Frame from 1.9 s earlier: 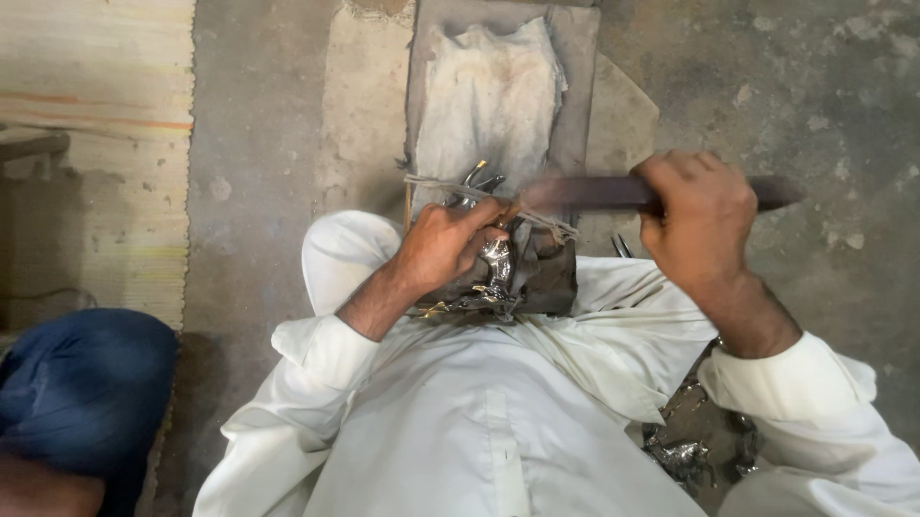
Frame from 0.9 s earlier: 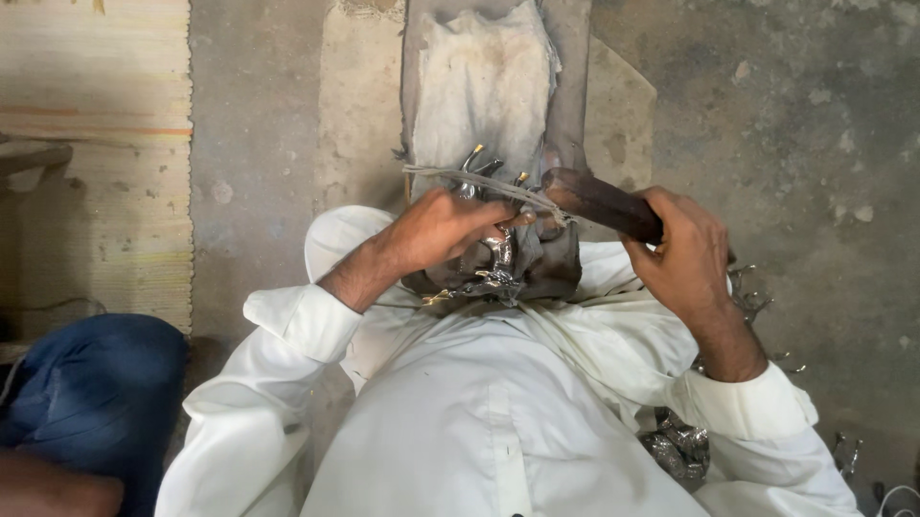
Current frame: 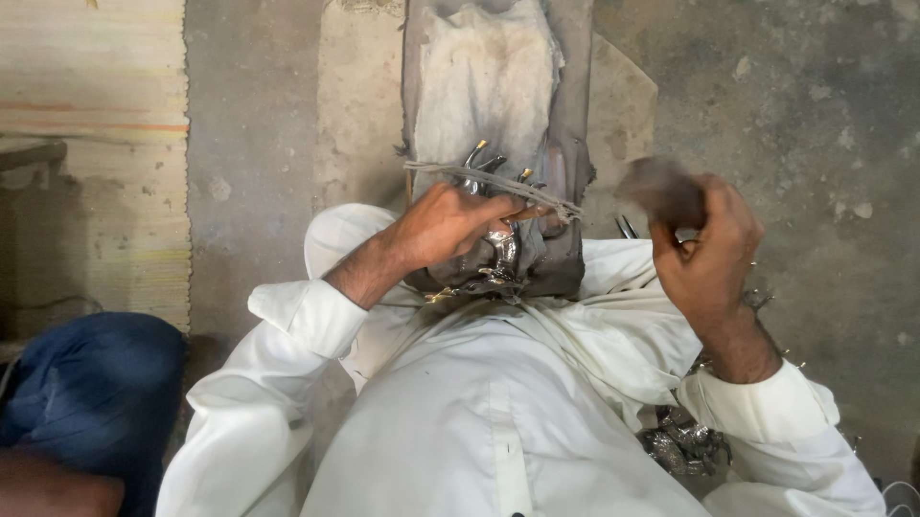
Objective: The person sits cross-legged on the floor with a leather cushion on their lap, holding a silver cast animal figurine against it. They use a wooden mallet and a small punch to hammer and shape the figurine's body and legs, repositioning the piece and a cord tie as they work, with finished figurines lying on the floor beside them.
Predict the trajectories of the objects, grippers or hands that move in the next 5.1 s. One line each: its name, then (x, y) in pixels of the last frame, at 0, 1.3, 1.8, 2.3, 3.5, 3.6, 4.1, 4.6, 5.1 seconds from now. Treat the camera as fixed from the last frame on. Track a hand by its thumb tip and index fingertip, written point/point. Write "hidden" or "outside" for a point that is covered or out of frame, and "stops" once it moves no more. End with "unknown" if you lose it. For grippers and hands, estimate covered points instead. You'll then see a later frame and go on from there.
dark wooden mallet stick: (676, 201) (661, 240) (553, 278) (578, 225) (630, 185) (660, 167) (661, 164) (640, 187) (668, 171)
small metal punch: (526, 214) (523, 238) (408, 185) (496, 229) (512, 158) (516, 159) (518, 163) (520, 182) (519, 181)
silver deer figurine: (500, 240) (500, 240) (491, 226) (517, 200) (522, 205) stops
left hand: (475, 230)/(513, 206) (475, 241)/(521, 225) (439, 207)/(428, 184) (522, 260)/(517, 236) (501, 192)/(505, 164) (501, 193)/(508, 159) (505, 193)/(509, 162) (505, 205)/(517, 177) (502, 203)/(520, 174)
right hand: (658, 222)/(658, 197) (662, 244)/(665, 219) (517, 303)/(543, 266) (546, 248)/(560, 225) (613, 205)/(634, 198) (628, 187)/(646, 170) (656, 173)/(658, 144) (635, 206)/(647, 182) (669, 190)/(669, 165)

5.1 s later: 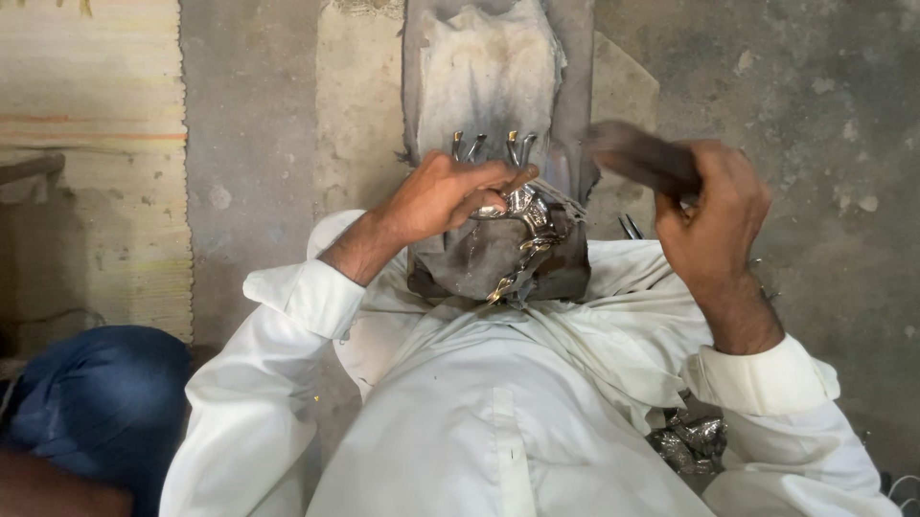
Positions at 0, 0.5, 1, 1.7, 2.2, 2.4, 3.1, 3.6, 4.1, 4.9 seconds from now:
dark wooden mallet stick: (668, 168) (674, 185) (683, 184) (652, 202) (660, 203) (669, 197) (680, 219) (684, 223) (629, 222) (681, 230)
small metal punch: (519, 181) (522, 185) (522, 179) (528, 199) (528, 204) (528, 204) (525, 210) (526, 209) (540, 199) (541, 216)
left hand: (503, 204)/(520, 174) (494, 203)/(515, 178) (504, 205)/(509, 184) (507, 219)/(521, 196) (489, 214)/(516, 197) (488, 214)/(516, 198) (494, 221)/(517, 203) (485, 221)/(511, 204) (519, 220)/(528, 195) (482, 217)/(523, 207)
right hand: (670, 187)/(670, 162) (667, 193)/(661, 162) (676, 193)/(679, 169) (649, 220)/(662, 196) (666, 221)/(659, 190) (668, 213)/(666, 183) (670, 224)/(669, 196) (677, 228)/(669, 201) (616, 248)/(637, 227) (667, 240)/(672, 219)

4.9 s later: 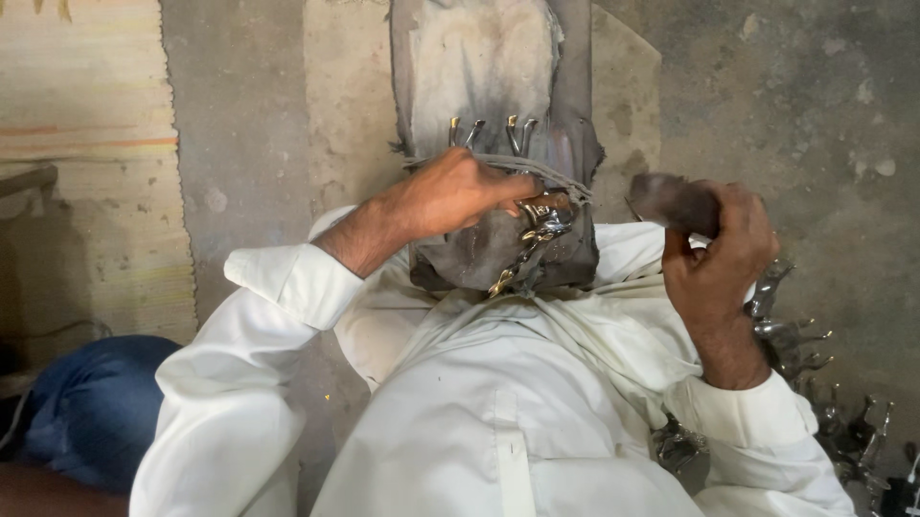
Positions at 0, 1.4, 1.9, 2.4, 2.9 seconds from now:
dark wooden mallet stick: (690, 207) (695, 222) (665, 217) (679, 207) (686, 222)
left hand: (484, 206)/(526, 192) (485, 211)/(534, 192) (520, 210)/(534, 184) (493, 206)/(536, 190) (489, 208)/(532, 192)

